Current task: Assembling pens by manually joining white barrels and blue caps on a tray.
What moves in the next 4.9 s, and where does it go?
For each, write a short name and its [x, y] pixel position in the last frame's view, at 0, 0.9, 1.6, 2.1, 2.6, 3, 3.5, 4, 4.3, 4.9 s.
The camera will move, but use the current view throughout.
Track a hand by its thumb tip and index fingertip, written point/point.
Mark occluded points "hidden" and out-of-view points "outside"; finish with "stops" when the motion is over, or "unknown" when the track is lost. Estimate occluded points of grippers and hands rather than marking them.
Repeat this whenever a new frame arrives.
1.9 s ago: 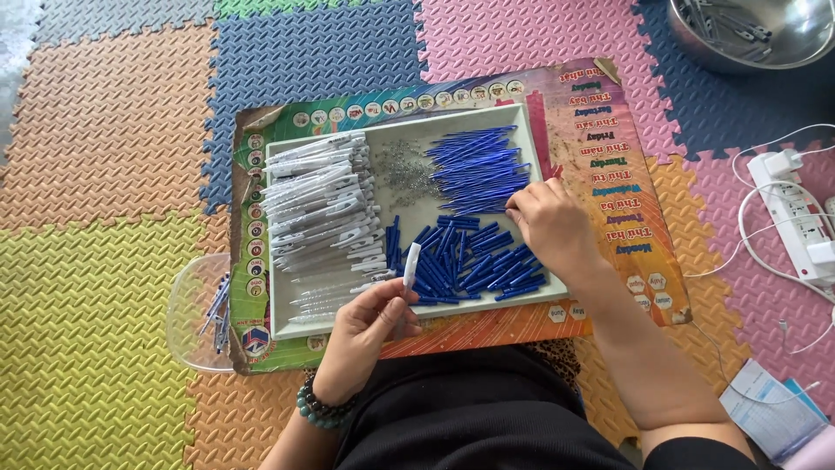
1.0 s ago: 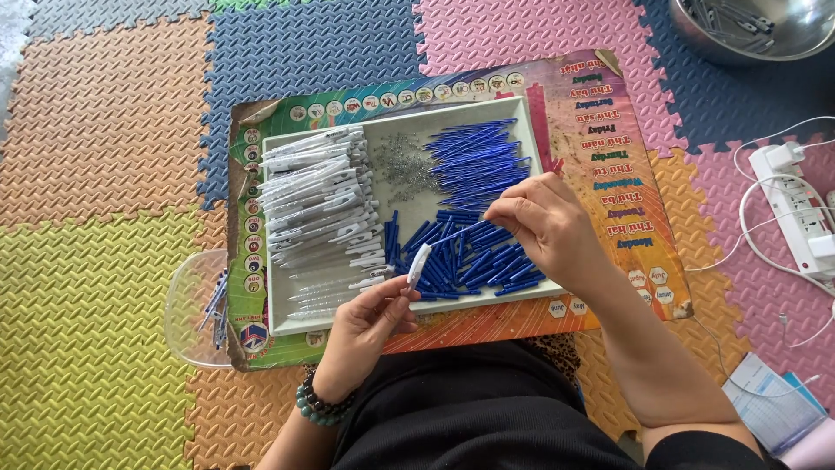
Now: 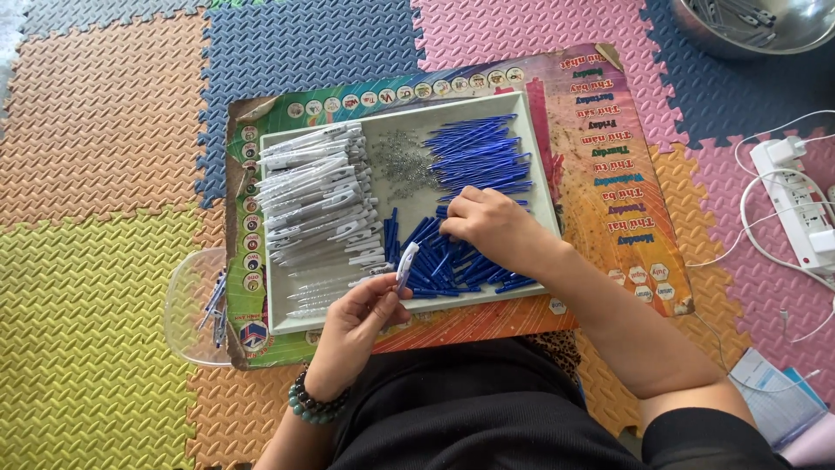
white pen barrel: [406, 266] [421, 267] [417, 268] [416, 267] [417, 269] [418, 271] [421, 276] [421, 276] [296, 254] hidden
blue pen cap: hidden [440, 217] [434, 228] [431, 237] hidden hidden hidden hidden hidden hidden
left hand: [392, 301]/[402, 280] [408, 304]/[416, 283] [399, 303]/[409, 283] [401, 305]/[409, 286] [402, 308]/[409, 288] [402, 310]/[412, 293] [403, 314]/[413, 299] [405, 315]/[414, 297] [291, 296]/[293, 272] [201, 292]/[186, 278]
right hand: [461, 226]/[450, 228] [441, 224]/[440, 197] [442, 220]/[438, 213] [440, 231]/[429, 225] [431, 243]/[435, 248] [430, 244]/[443, 252] [429, 248]/[458, 266] [426, 242]/[453, 265] [428, 211]/[429, 206] [408, 192]/[417, 193]

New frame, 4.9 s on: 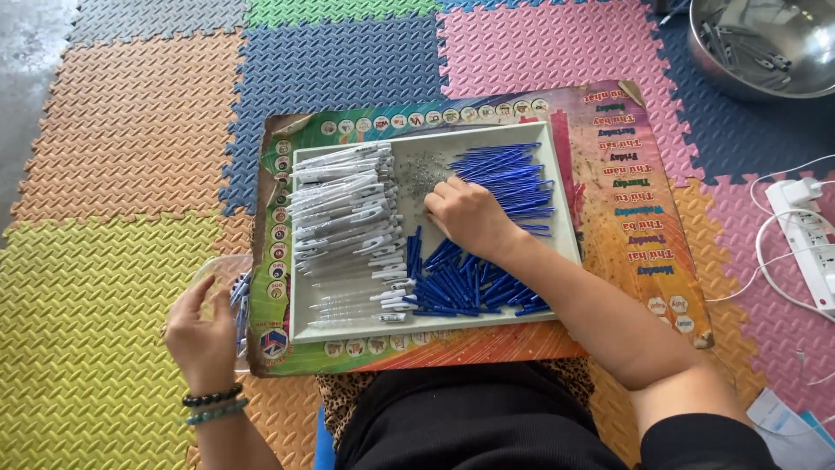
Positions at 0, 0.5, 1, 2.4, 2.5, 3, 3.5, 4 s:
white pen barrel: hidden hidden [384, 254] [430, 273] [428, 273] [431, 274] [436, 274] [451, 287]
thin blue ink refill: hidden hidden hidden hidden [500, 227] [509, 225] [488, 248] [487, 251]
left hand: [226, 296]/[213, 281] [365, 298]/[363, 287] [366, 277]/[369, 262] [420, 304]/[427, 287] [418, 304]/[424, 287] [419, 307]/[425, 290] [422, 308]/[428, 290] [431, 316]/[439, 303]
right hand: [432, 210]/[441, 212] [439, 222]/[445, 216] [451, 217]/[449, 214] [513, 224]/[513, 209] [537, 225]/[536, 217] [544, 224]/[545, 215] [531, 245]/[529, 233] [519, 225]/[505, 219]

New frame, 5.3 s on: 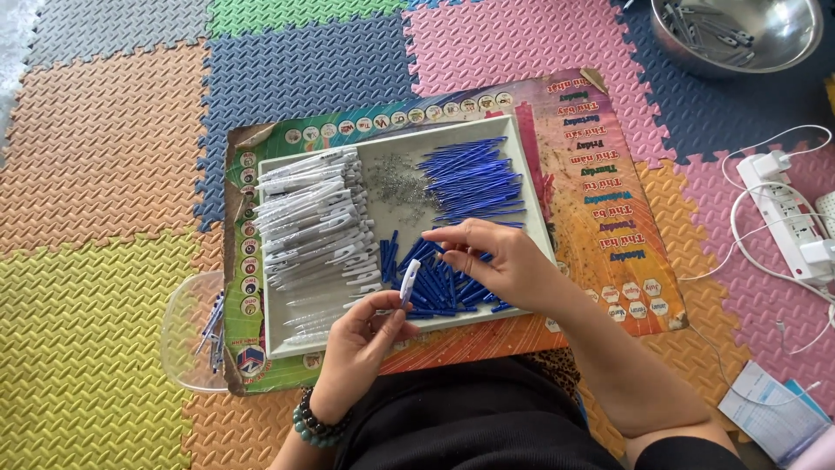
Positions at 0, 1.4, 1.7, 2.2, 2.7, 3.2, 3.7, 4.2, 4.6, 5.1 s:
white pen barrel: [408, 282] [420, 290] [420, 291] [422, 291] [421, 288] [423, 287] [418, 286] [415, 283] [180, 293] hidden
left hand: [403, 317]/[407, 301] [407, 325]/[412, 309] [406, 326]/[411, 310] [407, 329]/[410, 311] [405, 326]/[411, 309] [405, 326]/[411, 306] [400, 322]/[406, 304] [396, 323]/[403, 304] [184, 327]/[180, 314] [297, 317]/[292, 301]
right hand: [446, 258]/[425, 235] [448, 246]/[439, 234] [445, 247]/[444, 240] [453, 246]/[447, 238] [448, 242]/[447, 238] [448, 258]/[440, 250] [440, 266]/[431, 261] [436, 261]/[422, 255] [427, 226]/[424, 229] [431, 229]/[436, 231]

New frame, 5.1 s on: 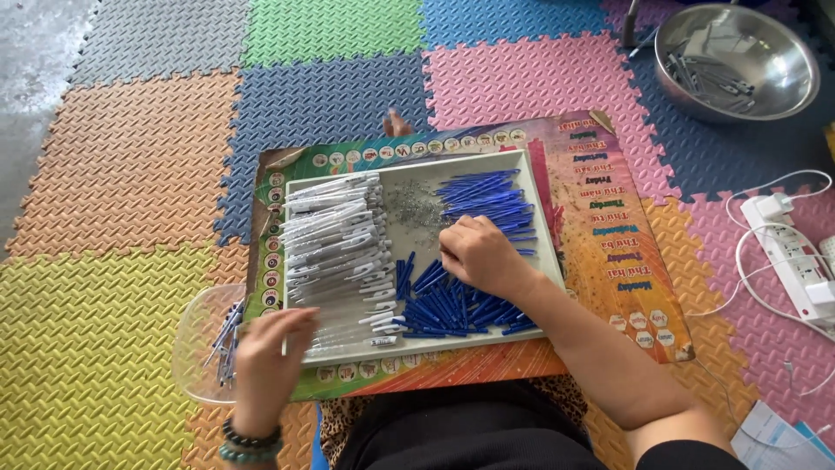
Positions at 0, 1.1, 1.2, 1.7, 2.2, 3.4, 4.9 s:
white pen barrel: hidden [376, 305] [369, 300] [406, 296] [412, 302] [402, 297] [401, 291]
left hand: [314, 331]/[311, 316] [362, 316]/[362, 304] [363, 311]/[362, 299] [403, 314]/[402, 306] [407, 320]/[411, 305] [400, 303]/[387, 260] [400, 299]/[395, 265]
right hand: [445, 253]/[451, 255] [449, 245]/[442, 231] [449, 244]/[443, 231] [431, 278]/[428, 270] [427, 284]/[422, 279] [501, 257]/[501, 248] [522, 243]/[520, 238]

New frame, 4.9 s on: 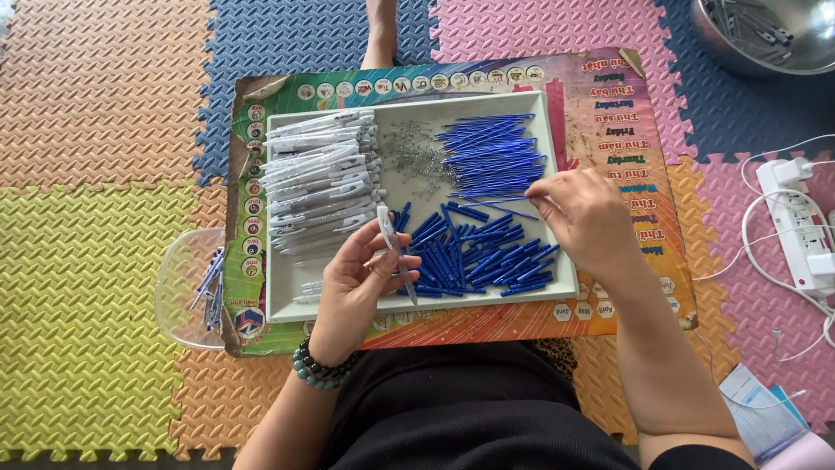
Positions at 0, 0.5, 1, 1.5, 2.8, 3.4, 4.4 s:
white pen barrel: [394, 245] [424, 262] [435, 274] [417, 261] [439, 263] [439, 262] [440, 269]
thin blue ink refill: [496, 200] [469, 222] [464, 231] hidden hidden hidden hidden
left hand: [393, 255]/[388, 217] [417, 285]/[425, 246] [423, 297]/[438, 259] [411, 283]/[418, 243] [425, 287]/[441, 259] stops
right hand: [531, 198]/[528, 192] [518, 205]/[508, 200] [484, 201]/[474, 202] [477, 236]/[482, 228] [467, 222]/[459, 211] [466, 215]/[468, 211] [472, 227]/[459, 223]

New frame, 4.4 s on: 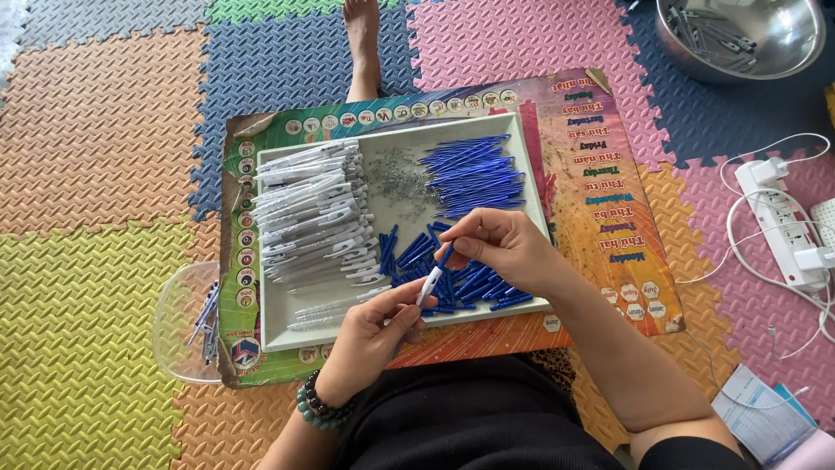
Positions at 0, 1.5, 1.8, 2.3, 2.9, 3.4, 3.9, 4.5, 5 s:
white pen barrel: [428, 287] [426, 285] [426, 285] [409, 280] [177, 312] hidden hidden hidden hidden
white pen barrel: hidden hidden hidden hidden hidden hidden [378, 266] [411, 269] [394, 258]
left hand: [416, 311]/[429, 281] [411, 310]/[425, 287] [412, 311]/[425, 287] [397, 306]/[407, 272] [170, 327]/[151, 308] [343, 310]/[345, 295] [366, 295]/[371, 275] [400, 298]/[405, 279] [387, 285]/[390, 260]
right hand: [454, 244]/[442, 241] [435, 257]/[464, 274] [433, 256]/[465, 277] [432, 241]/[438, 257] [406, 214]/[414, 214] [421, 210]/[423, 207] [446, 213]/[443, 213] [432, 253]/[423, 247] [507, 231]/[510, 231]

